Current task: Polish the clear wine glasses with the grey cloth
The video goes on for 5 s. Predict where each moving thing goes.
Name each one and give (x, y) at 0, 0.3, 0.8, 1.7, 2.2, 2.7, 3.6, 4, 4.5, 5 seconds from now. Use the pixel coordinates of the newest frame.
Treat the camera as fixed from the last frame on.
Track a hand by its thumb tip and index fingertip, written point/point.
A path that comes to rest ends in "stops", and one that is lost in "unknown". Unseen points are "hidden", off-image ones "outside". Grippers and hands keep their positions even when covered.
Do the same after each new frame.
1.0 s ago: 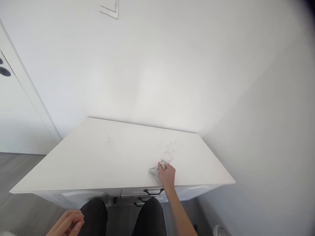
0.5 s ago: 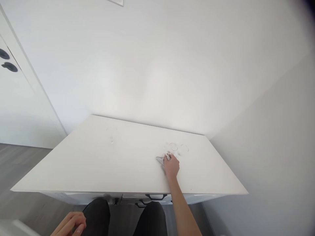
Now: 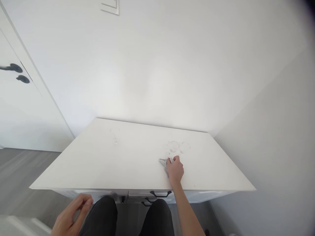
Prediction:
grey cloth: (164, 163) (160, 166) (156, 168) (145, 133) (148, 127) stops
clear wine glass: (116, 137) (116, 137) (115, 136) (138, 126) (142, 125) (143, 128) stops
left hand: (90, 204)/(91, 206) (105, 158)/(103, 158) (123, 139)/(115, 136) (140, 128)/(136, 122) (140, 128)/(136, 123) (142, 130)/(139, 124) (141, 129)/(140, 127) (136, 126)/(134, 131) (138, 127)/(134, 130) (141, 131)/(137, 131)
right hand: (170, 159)/(172, 160) (166, 162)/(167, 165) (162, 164)/(163, 164) (148, 125)/(148, 127) (151, 125)/(153, 121) (151, 124)/(150, 124) (150, 124)/(151, 124) (151, 124)/(149, 125) (149, 124)/(148, 125) (151, 124)/(151, 124)

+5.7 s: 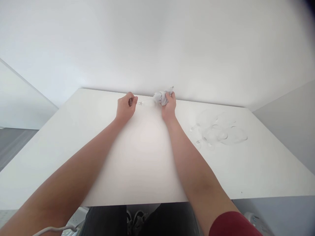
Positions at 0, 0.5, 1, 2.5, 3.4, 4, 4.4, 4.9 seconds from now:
grey cloth: (162, 97) (153, 100) (149, 98) hidden (156, 94) (153, 100) (154, 98) (156, 94)
left hand: (138, 97)/(133, 104) (131, 93)/(130, 101) (133, 94)/(130, 101) (141, 107)/(140, 105) (144, 103)/(142, 110) (144, 104)/(141, 112) (144, 103)/(140, 111) (136, 96)/(137, 104)
right hand: (166, 91)/(166, 93) (157, 92)/(155, 92) (149, 99)/(150, 90) unknown

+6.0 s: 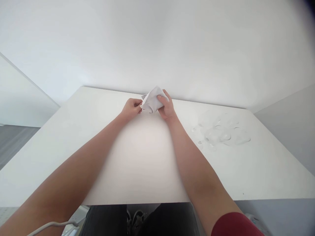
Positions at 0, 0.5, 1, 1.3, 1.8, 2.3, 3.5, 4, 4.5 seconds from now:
grey cloth: (154, 100) (154, 102) (150, 103) (148, 105) (149, 104) (155, 104) (154, 98) (156, 92) (151, 96)
left hand: (144, 106)/(139, 112) (145, 98)/(142, 109) (142, 99)/(138, 103) (139, 95)/(137, 99) (141, 98)/(139, 101) (148, 104)/(146, 105) (145, 103)/(144, 102) (145, 100)/(143, 101) (145, 99)/(145, 106)
right hand: (159, 95)/(159, 96) (159, 94)/(155, 88) (151, 105)/(151, 97) (149, 107)/(148, 98) (149, 106)/(151, 96) (161, 91)/(157, 99) (156, 96)/(155, 93) (164, 90)/(157, 88) (157, 93)/(150, 95)

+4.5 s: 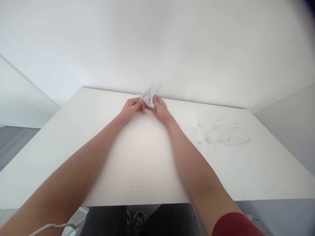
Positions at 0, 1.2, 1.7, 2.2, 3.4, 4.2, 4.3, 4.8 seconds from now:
grey cloth: (150, 96) (149, 104) (155, 100) (153, 98) (146, 104) (146, 109) (145, 107) (142, 113)
clear wine glass: (146, 98) (142, 100) (141, 99) (141, 100) (137, 97) stops
left hand: (145, 99)/(144, 107) (143, 97)/(143, 93) (136, 91)/(136, 94) (137, 91)/(138, 97) (139, 94)/(135, 90) (138, 93)/(136, 90) (139, 94)/(136, 90) (139, 95)/(138, 93)
right hand: (156, 93)/(150, 95) (150, 100)/(147, 107) (165, 91)/(159, 94) (159, 96)/(160, 95) (147, 105)/(152, 100) (148, 102)/(149, 100) (146, 108)/(150, 103) (146, 104)/(146, 109)

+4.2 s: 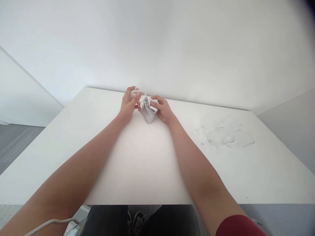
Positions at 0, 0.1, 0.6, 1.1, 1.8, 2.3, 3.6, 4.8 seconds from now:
grey cloth: (149, 109) (148, 107) (145, 113) (160, 99) (156, 104) (159, 103) (158, 104) (157, 106)
clear wine glass: (140, 97) (139, 97) (140, 97) (143, 97) (144, 98) (145, 99) stops
left hand: (141, 93)/(139, 90) (142, 94)/(139, 90) (142, 95)/(141, 93) (142, 95)/(140, 92) (147, 100)/(141, 92) (143, 95)/(140, 97) stops
right hand: (151, 103)/(152, 100) (148, 108)/(152, 103) (148, 104)/(148, 109) (170, 93)/(165, 97) (159, 93)/(158, 98) (163, 92)/(159, 99) (156, 95)/(158, 103) (156, 99)/(158, 102)

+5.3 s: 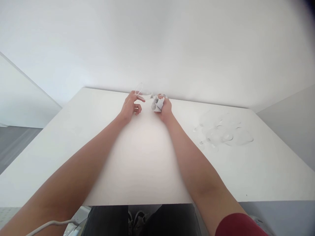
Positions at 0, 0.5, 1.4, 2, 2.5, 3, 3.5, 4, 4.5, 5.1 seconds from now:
grey cloth: (156, 105) (157, 104) (157, 103) (158, 103) (158, 102) (156, 102) (157, 102) (162, 97) (162, 98) (162, 100)
clear wine glass: (145, 93) (144, 94) (144, 93) (145, 93) (145, 92) (142, 99) (142, 99) (138, 90) (148, 96) (149, 102)
left hand: (139, 93)/(142, 96) (143, 99)/(143, 97) (142, 99)/(141, 96) (141, 100)/(142, 94) (145, 99)/(142, 91) (139, 92)/(137, 98) (141, 93)/(138, 98) (130, 89)/(131, 94) (149, 100)/(148, 103) (143, 97)/(145, 104)

